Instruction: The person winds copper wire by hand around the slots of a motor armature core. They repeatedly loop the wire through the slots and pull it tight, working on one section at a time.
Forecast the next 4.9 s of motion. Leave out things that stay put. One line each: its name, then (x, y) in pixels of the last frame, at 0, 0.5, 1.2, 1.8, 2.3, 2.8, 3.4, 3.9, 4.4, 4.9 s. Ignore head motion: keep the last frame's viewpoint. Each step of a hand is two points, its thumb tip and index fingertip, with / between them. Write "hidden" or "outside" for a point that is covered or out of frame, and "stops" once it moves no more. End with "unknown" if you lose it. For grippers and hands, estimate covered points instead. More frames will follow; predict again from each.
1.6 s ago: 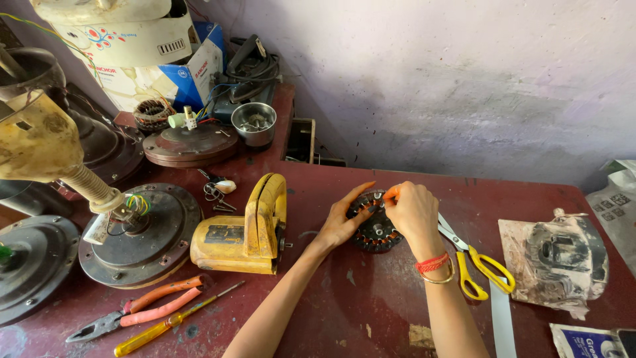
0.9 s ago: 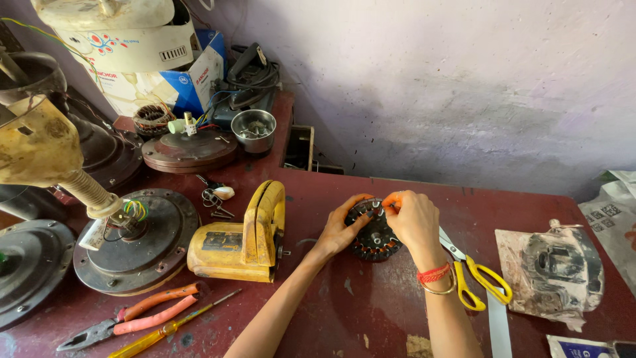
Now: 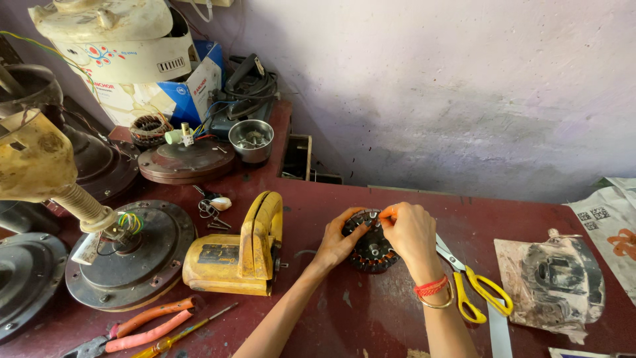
thin copper wire: (378, 219) (386, 205) (386, 203) (378, 208) (383, 207) (387, 204) (393, 200) (376, 238) (367, 235) (363, 234)
right hand: (386, 218)/(384, 214) (391, 203)/(390, 198) (391, 202)/(391, 196) (385, 207)/(383, 202) (388, 207)/(386, 207) (388, 219)/(382, 216) (398, 195)/(398, 193) (381, 238)/(382, 235) (374, 237)/(376, 234) (370, 236)/(367, 232)

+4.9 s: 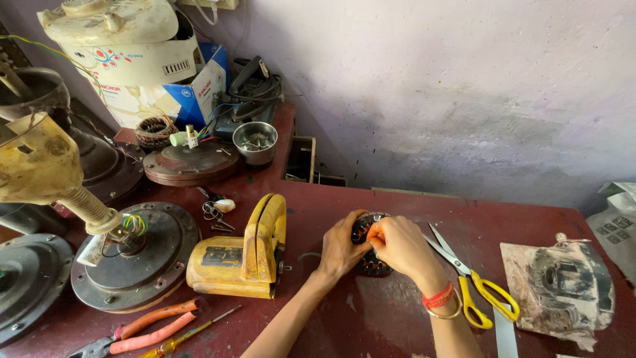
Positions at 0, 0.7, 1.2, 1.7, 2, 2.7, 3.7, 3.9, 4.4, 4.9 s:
thin copper wire: (367, 238) (376, 227) (397, 247) (401, 259) (402, 262) (399, 264) (387, 216) (384, 218) (379, 244) (383, 249)
left hand: (377, 237)/(364, 212) (369, 225)/(366, 211) (369, 223)/(366, 215) (370, 223)/(367, 211) (369, 223)/(368, 212) (369, 224)/(374, 207) (366, 224)/(368, 222) (367, 223)/(369, 222) (366, 224)/(366, 229) (379, 218)/(379, 207)
right hand: (374, 240)/(371, 237) (385, 226)/(386, 223) (387, 212)/(377, 213) (387, 202)/(376, 196) (387, 203)/(376, 194) (382, 206)/(371, 199) (394, 217)/(394, 211) (390, 218)/(390, 214) (385, 246)/(386, 243) (395, 251)/(396, 248)

